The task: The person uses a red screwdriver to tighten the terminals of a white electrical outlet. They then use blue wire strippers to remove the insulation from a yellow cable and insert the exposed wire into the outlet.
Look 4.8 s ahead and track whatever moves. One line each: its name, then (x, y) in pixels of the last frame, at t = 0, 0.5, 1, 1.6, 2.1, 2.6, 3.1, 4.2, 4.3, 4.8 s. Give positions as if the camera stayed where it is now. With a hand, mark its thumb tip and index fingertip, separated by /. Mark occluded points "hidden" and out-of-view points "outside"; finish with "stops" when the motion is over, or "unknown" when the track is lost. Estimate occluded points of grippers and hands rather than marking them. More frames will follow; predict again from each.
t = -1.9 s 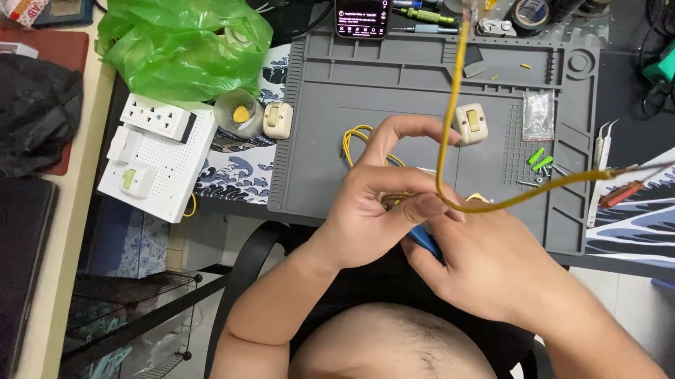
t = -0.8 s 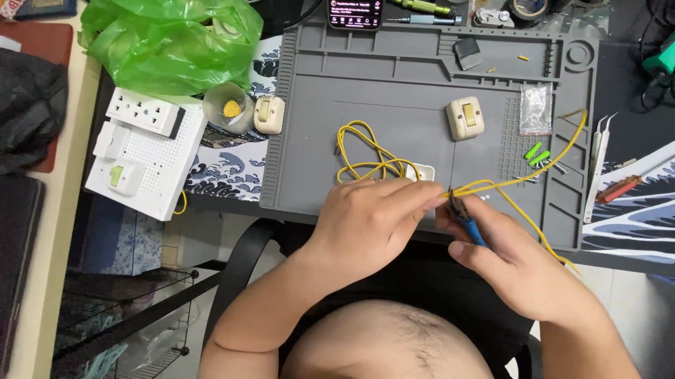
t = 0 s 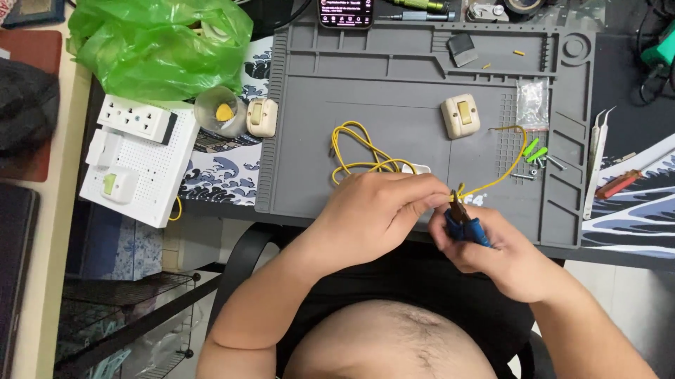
blue-handled wire cutters: (464, 224) (477, 220) (477, 227) (475, 217) (485, 211) (481, 204) (481, 197) (496, 219) (498, 219) (508, 206)
long coiled yellow cable: (364, 155) (361, 153) (360, 154) (361, 154) (363, 156) (376, 153) (375, 147) (379, 160) (381, 160) (372, 138)
left hand: (431, 198)/(440, 200) (438, 197)/(448, 198) (436, 199)/(443, 195) (436, 193)/(434, 194) (456, 190)/(454, 193) (457, 182)/(472, 184) (449, 172)/(460, 175) (473, 197)/(499, 199) (475, 196)/(503, 200) (425, 159)/(436, 160)
right hand: (453, 252)/(442, 248) (451, 229)/(433, 213) (451, 234)/(450, 237) (445, 212)/(460, 216) (465, 205)/(488, 224) (459, 200)/(471, 214) (455, 188)/(457, 214) (469, 202)/(476, 224) (473, 200)/(474, 224) (467, 191)/(468, 209)

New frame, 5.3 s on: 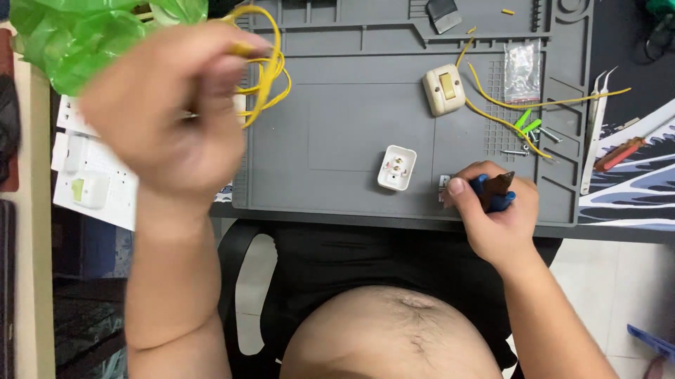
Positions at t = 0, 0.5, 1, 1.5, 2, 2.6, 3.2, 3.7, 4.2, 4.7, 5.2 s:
blue-handled wire cutters: (495, 191) (488, 195) outside outside outside outside hidden hidden outside (659, 128) (659, 128)
long coiled yellow cable: (264, 74) (285, 69) (268, 82) stops
short yellow wire piece: (533, 105) (533, 105) (533, 105) (533, 105) (533, 105) (533, 105) (533, 105) (533, 105) (533, 105) (499, 113) (507, 102)
left hand: (225, 62)/(252, 44) (267, 39)/(256, 26) (364, 77)/(377, 57) (422, 98)/(430, 96) (441, 127)/(442, 130) (441, 139)/(440, 142) (448, 141)/(455, 136) (423, 157)/(442, 137) (433, 118)/(434, 119) (413, 122)/(413, 121) (417, 123)/(409, 126)
right hand: (453, 178)/(453, 196) (453, 181)/(452, 198) outside/(635, 146) (646, 138)/outside outside outside unknown

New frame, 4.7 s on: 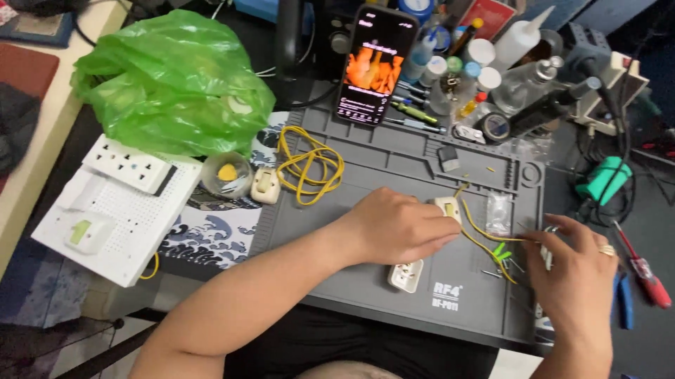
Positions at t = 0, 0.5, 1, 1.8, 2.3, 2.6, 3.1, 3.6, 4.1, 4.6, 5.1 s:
short yellow wire piece: (496, 237) (505, 233) (430, 220) (441, 288) (448, 314) (454, 318) (513, 288) (505, 286) (480, 253) (482, 272) (479, 276)
small white electrical outlet: (406, 274) (406, 274) (406, 274) (406, 274) (410, 275) (412, 276) (417, 277) (433, 260) (431, 257) (433, 252) (433, 251)
left hand: (445, 234)/(444, 233) (449, 236)/(440, 235) (450, 189)/(471, 209) (470, 254)/(517, 228) (485, 284)/(521, 275) (479, 291)/(501, 275) (401, 311)/(428, 268) (419, 279)/(442, 245) (417, 282)/(444, 240) (413, 275)/(445, 245) (417, 281)/(442, 243)
right hand: (527, 244)/(527, 236) (545, 239)/(541, 235) (456, 237)/(449, 236) (485, 280)/(469, 234) (467, 278)/(456, 276) (465, 283)/(463, 279) (517, 251)/(510, 247) (511, 248)/(505, 247) (466, 242)/(470, 244) (465, 262)/(466, 267) (458, 261)/(460, 266)

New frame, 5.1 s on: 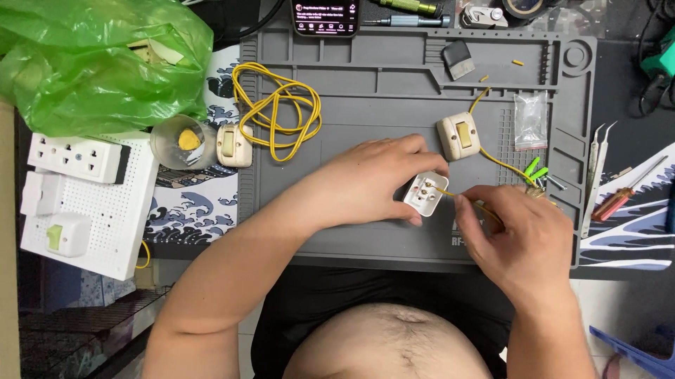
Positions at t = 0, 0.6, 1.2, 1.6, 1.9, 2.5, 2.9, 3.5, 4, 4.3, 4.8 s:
short yellow wire piece: (487, 212) (489, 217) (478, 215) (485, 222) (501, 228) (510, 279) (415, 232) (408, 249) (441, 199) (498, 238) (491, 252)
left hand: (416, 226)/(442, 176) (418, 231)/(436, 184) (420, 225)/(432, 190) (426, 236)/(432, 195) (441, 242)/(454, 181) (480, 237)/(498, 208) (458, 178)/(465, 193) (469, 231)/(459, 240) (477, 235)/(475, 231) (469, 240)/(457, 223) (467, 250)/(469, 264)
right hand: (463, 196)/(466, 201) (465, 203)/(472, 206) (458, 205)/(458, 203) (465, 211)/(465, 212) (477, 212)/(477, 218) (508, 216)/(512, 220) (500, 214)/(491, 196) (520, 201)/(512, 213) (513, 222)/(516, 228) (504, 240)/(507, 238) (513, 250)/(520, 248)

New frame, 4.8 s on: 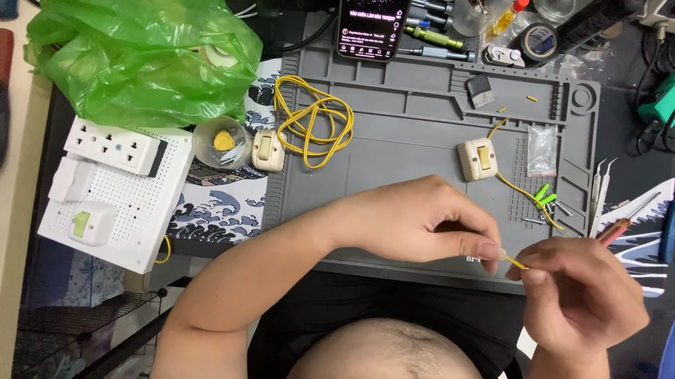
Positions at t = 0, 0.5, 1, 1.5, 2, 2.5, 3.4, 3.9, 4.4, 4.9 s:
short yellow wire piece: (513, 261) (400, 154) (461, 224) (477, 225) (457, 233) (463, 229) (482, 249) (471, 273) (514, 234) (534, 282)
left hand: (496, 255)/(493, 270) (485, 247)/(478, 245) (502, 244)/(508, 245) (503, 250)/(501, 255) (494, 251)/(497, 253) (502, 244)/(501, 246) (499, 254)/(492, 251) (506, 253)/(498, 256) (514, 282)/(478, 280) (443, 253)/(465, 188)
right hand: (531, 262)/(535, 262) (486, 260)/(487, 261) (541, 254)/(547, 256) (546, 254)/(551, 261) (507, 265)/(509, 262) (533, 254)/(536, 258) (518, 269)/(511, 266) (557, 255)/(555, 249) (503, 260)/(501, 244) (499, 224)/(501, 227)

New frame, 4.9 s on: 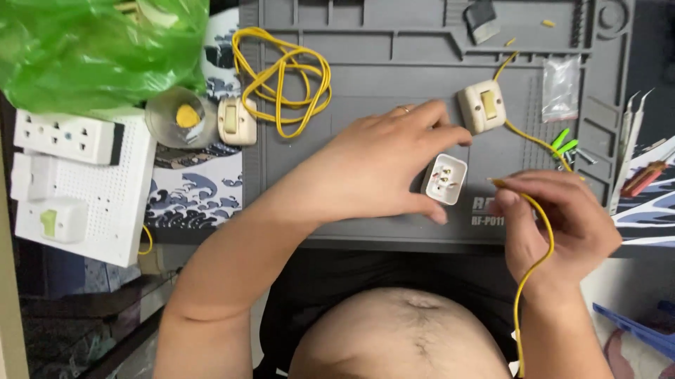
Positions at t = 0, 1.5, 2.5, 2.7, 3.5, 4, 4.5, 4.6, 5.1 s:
short yellow wire piece: (546, 247) (503, 227) (502, 229) (473, 252) (460, 153) (408, 119) (386, 117) stops
small white electrical outlet: (445, 179) (445, 195) stops
left hand: (441, 222)/(464, 145) (419, 219)/(448, 174) (454, 216)/(504, 165) (480, 224)/(516, 215) (498, 178)/(469, 169) (435, 226)/(477, 177) (421, 222)/(431, 171) (420, 221)/(427, 170) (420, 217)/(432, 176)
right hand: (506, 183)/(508, 187) (463, 184)/(470, 180) (461, 186)/(464, 181) (457, 194)/(466, 179) (468, 187)/(459, 193) (453, 180)/(454, 185) (447, 181)/(460, 186) (448, 181)/(460, 186) (602, 154)/(602, 165)

